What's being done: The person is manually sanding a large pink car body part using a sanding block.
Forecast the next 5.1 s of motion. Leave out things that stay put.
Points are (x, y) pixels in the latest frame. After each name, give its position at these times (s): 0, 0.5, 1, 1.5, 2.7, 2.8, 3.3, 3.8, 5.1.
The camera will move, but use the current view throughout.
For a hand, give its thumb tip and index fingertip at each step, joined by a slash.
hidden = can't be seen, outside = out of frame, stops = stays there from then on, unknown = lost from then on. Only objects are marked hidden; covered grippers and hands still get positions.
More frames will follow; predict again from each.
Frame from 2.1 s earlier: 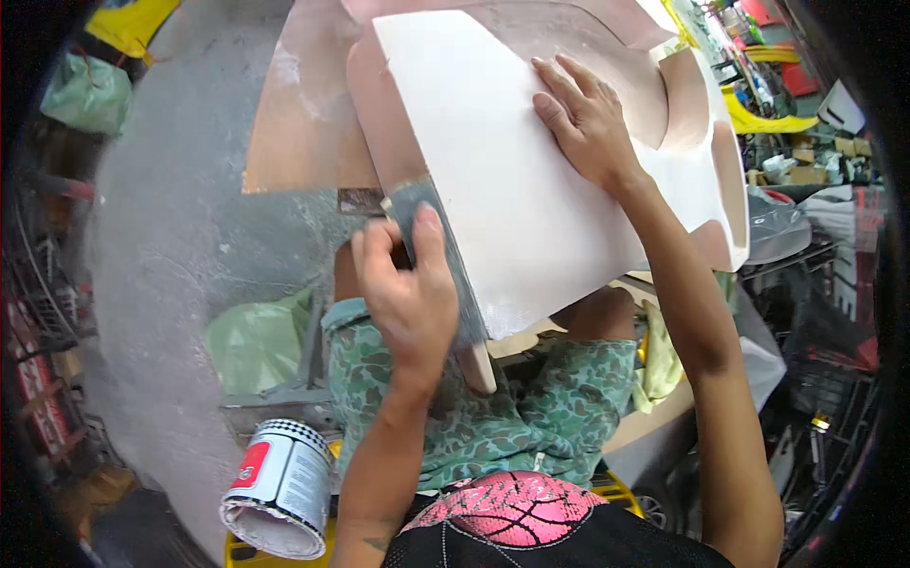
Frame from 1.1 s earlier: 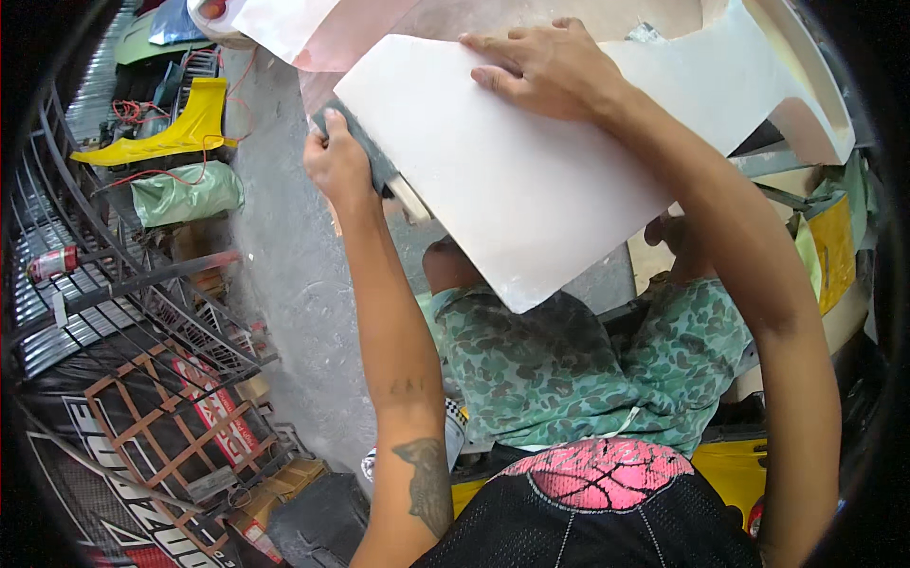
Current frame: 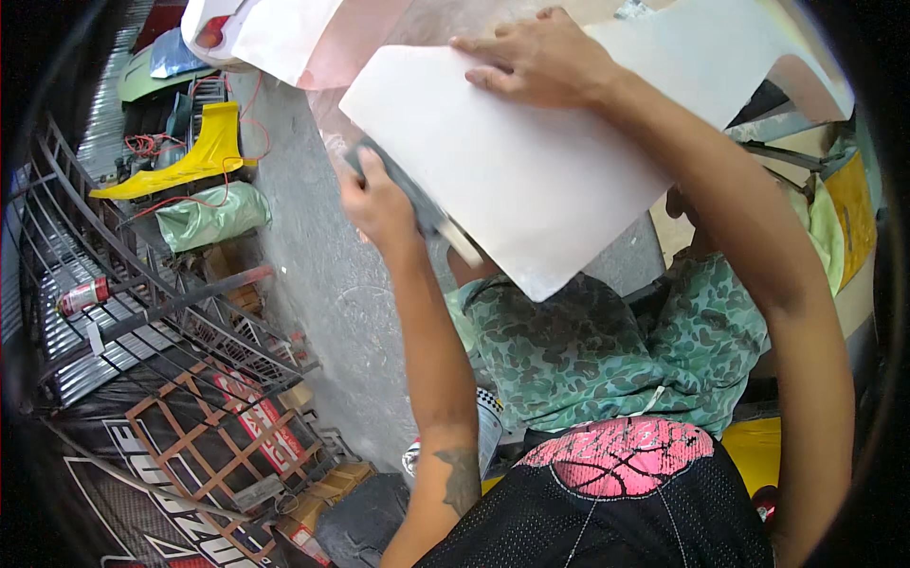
long sanding block wrapped in gray sandpaper: (409, 196) (384, 160) (416, 191) (378, 152) (437, 206) (407, 175) (542, 320) (522, 308) (631, 78)
left hand: (357, 137)/(374, 152) (353, 132)/(364, 138) (363, 139)/(377, 155) (344, 118)/(359, 133) (381, 149)/(396, 155) (358, 127)/(369, 135) (496, 273)/(506, 299) (473, 288)/(484, 272) (626, 97)/(620, 68)
right hand: (489, 71)/(479, 39) (493, 70)/(483, 35) (491, 70)/(478, 37) (488, 67)/(478, 33) (497, 73)/(489, 37) (493, 73)/(486, 37) (487, 57)/(475, 27) (646, 110)/(624, 62) (673, 111)/(669, 78)

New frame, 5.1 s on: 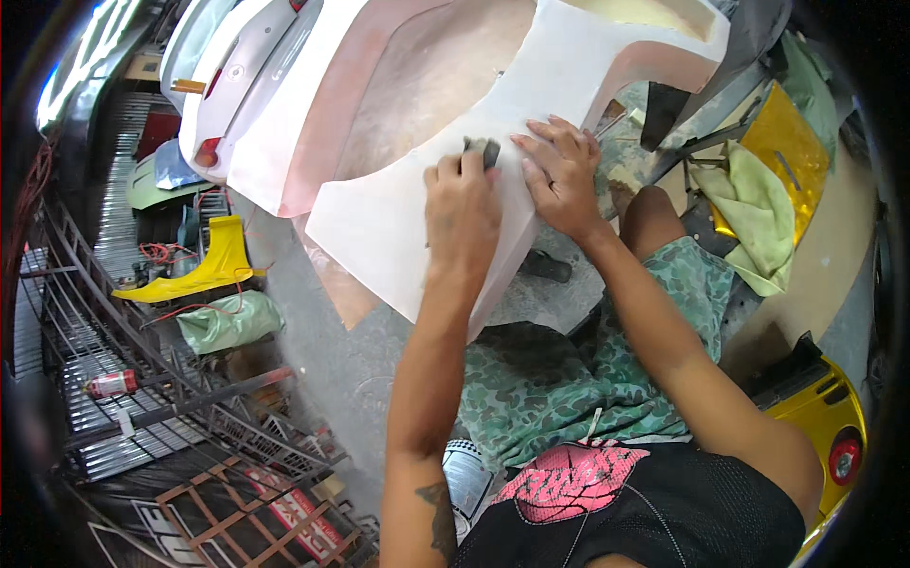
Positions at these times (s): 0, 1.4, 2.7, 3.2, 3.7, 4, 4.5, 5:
long sanding block wrapped in gray sandpaper: (479, 159) (477, 281) (621, 150) (627, 150) (612, 170) (613, 175) (617, 167) (619, 153)
left hand: (479, 176)/(468, 155) (452, 315)/(378, 277) (570, 287)/(518, 222) (599, 285)/(586, 232) (443, 346)/(431, 331) (489, 332)/(480, 304) (535, 282)/(504, 237) (554, 250)/(521, 203)
right hand: (529, 166)/(517, 140) (520, 316)/(496, 240) (617, 162)/(615, 122) (622, 152)/(621, 127) (621, 151)/(614, 147) (625, 149)/(619, 146) (621, 149)/(608, 135) (619, 148)/(612, 131)

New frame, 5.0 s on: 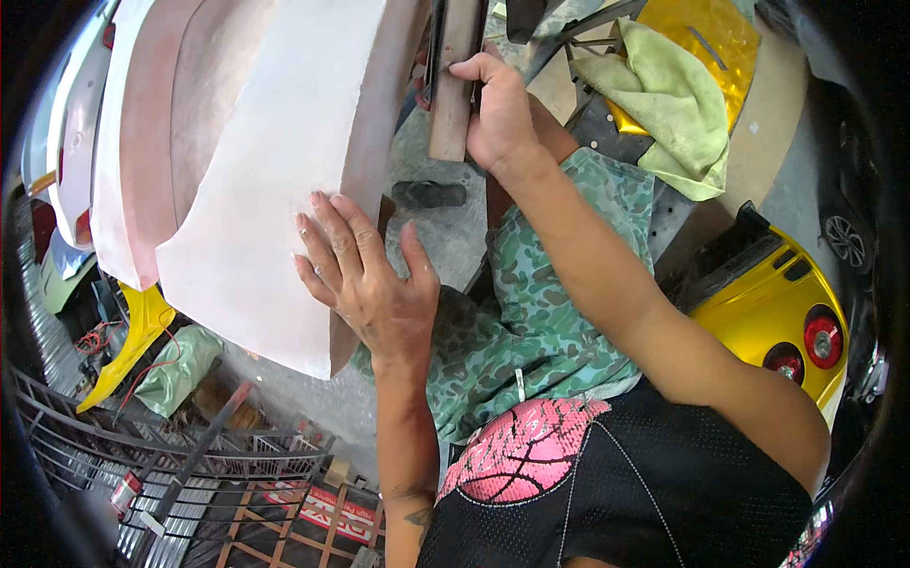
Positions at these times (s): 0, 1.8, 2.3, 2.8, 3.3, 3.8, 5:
long sanding block wrapped in gray sandpaper: (455, 74) (702, 122) stops
left hand: (405, 225)/(338, 192) (443, 238)/(437, 227) (459, 220)/(456, 208) (422, 269)/(402, 248) (393, 434)/(381, 415) (291, 369)/(307, 318) (131, 460)/(162, 380)
right hand: (460, 64)/(447, 44) (434, 253)/(365, 231) (491, 39)/(424, 9) (467, 168)/(436, 159) (437, 226)/(422, 208) (406, 218)/(400, 207) (373, 259)/(358, 244)

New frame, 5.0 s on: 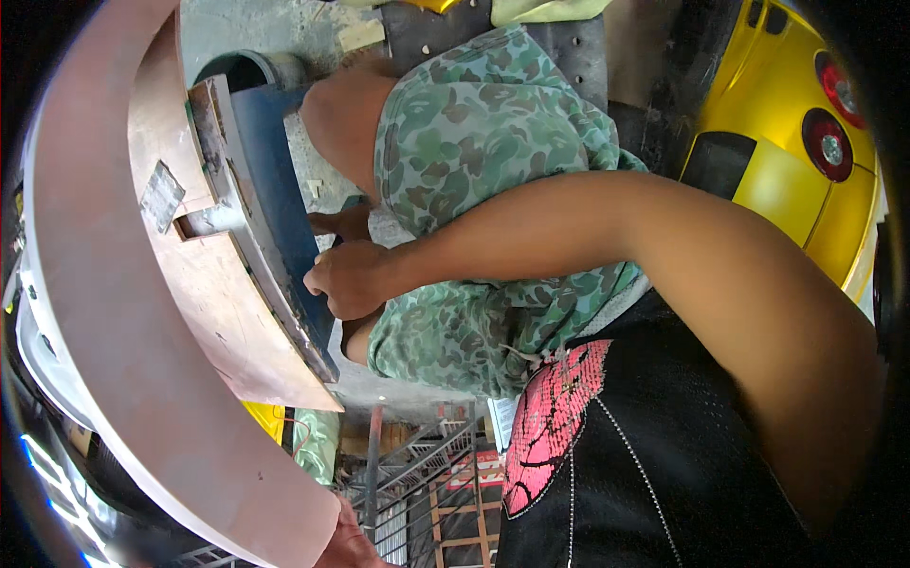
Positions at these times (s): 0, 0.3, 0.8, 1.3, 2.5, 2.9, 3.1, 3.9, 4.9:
dark gray metal putty scraper: hidden hidden hidden hidden (210, 133) (272, 377) (335, 413) (381, 385) (375, 345)
light gray metal putty scraper: hidden hidden hidden hidden (210, 133) (268, 386) (327, 421) (373, 343) (371, 333)
left hand: (267, 565)/(262, 500) (249, 557)/(261, 499) (301, 505)/(257, 484) outside/(217, 538) (298, 434)/(298, 385) (331, 442)/(329, 423) (368, 436)/(351, 407) (385, 386)/(371, 379) (400, 353)/(381, 339)
right hand: (340, 301)/(324, 295) (333, 306)/(320, 300) (314, 274)/(299, 267) (135, 154)/(115, 139) (249, 183)/(232, 190) (262, 380)/(246, 360) (304, 402)/(294, 394) (305, 345)/(322, 335) (351, 356)/(344, 345)

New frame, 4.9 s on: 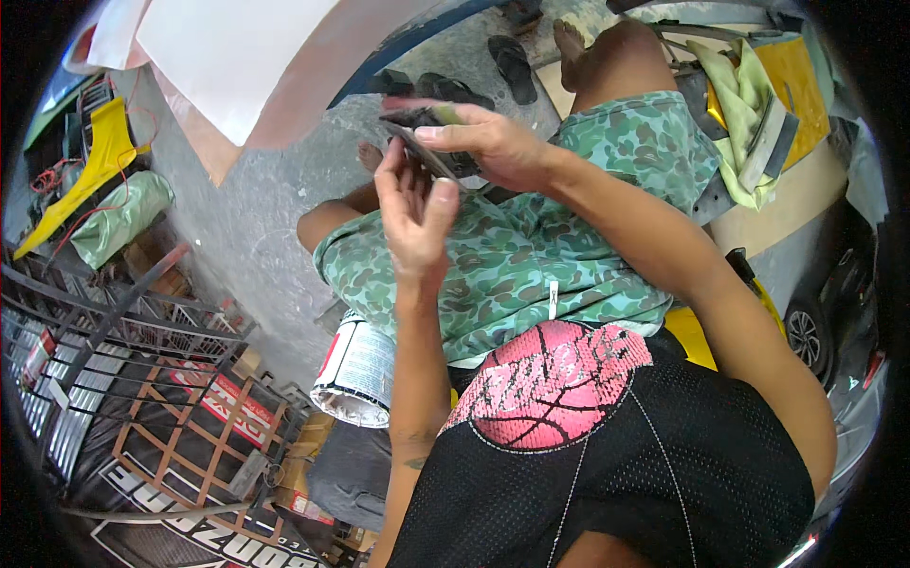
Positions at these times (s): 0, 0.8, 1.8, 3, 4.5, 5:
dark gray metal putty scraper: (419, 149) (376, 193) (386, 194) (411, 109) (330, 269) (349, 286)
light gray metal putty scraper: (448, 135) (422, 228) (428, 205) (442, 110) (393, 269) (403, 285)
left hand: (428, 182)/(408, 156) (391, 206)/(367, 147) (411, 217)/(370, 144) (455, 157)/(439, 132) (260, 267)/(346, 202) (352, 278)/(369, 178)
right hand: (420, 121)/(385, 115) (418, 231)/(374, 185) (427, 211)/(372, 167) (428, 96)/(385, 95) (429, 301)/(395, 320) (440, 321)/(409, 341)

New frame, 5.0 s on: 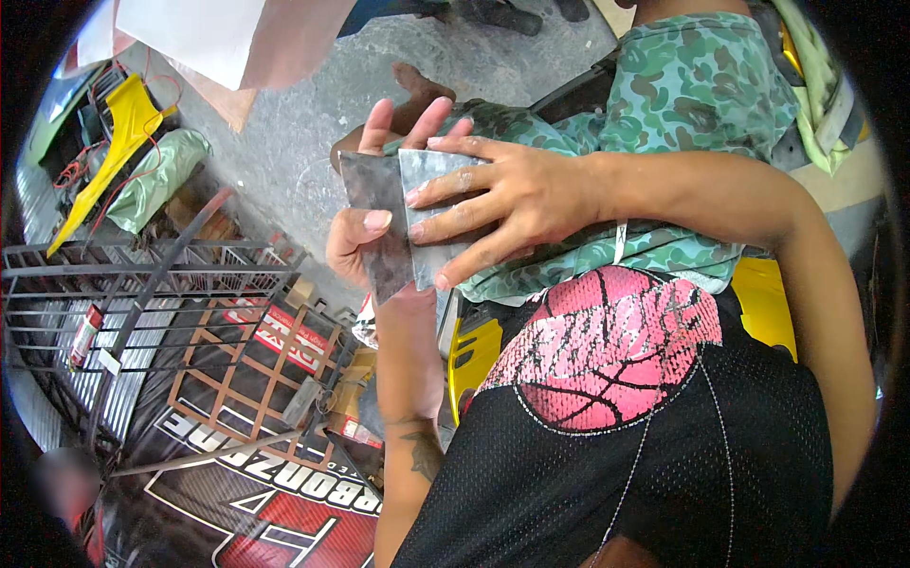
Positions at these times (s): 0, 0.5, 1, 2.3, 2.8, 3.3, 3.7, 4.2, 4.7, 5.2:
dark gray metal putty scraper: (378, 224) (360, 214) (379, 225) (397, 236) (370, 227) (389, 250) (390, 256) (387, 248) (402, 247) (450, 228)
light gray metal putty scraper: (444, 219) (433, 211) (455, 224) (464, 245) (434, 231) (460, 255) (466, 258) (430, 243) (444, 237) (414, 106)
left hand: (378, 217)/(396, 100) (345, 211)/(354, 95) (376, 222)/(392, 99) (345, 215)/(384, 154) (307, 241)/(370, 169) (334, 204)/(374, 117) (341, 233)/(407, 208) (362, 225)/(367, 145) (382, 202)/(437, 108) (380, 142)/(429, 107)
right hand: (487, 258)/(450, 283) (487, 254)/(446, 282) (499, 265)/(460, 288) (504, 285)/(472, 305) (484, 276)/(446, 303) (503, 292)/(477, 307) (510, 300)/(479, 316) (483, 291)/(447, 311) (491, 283)/(457, 305) (427, 120)/(409, 106)

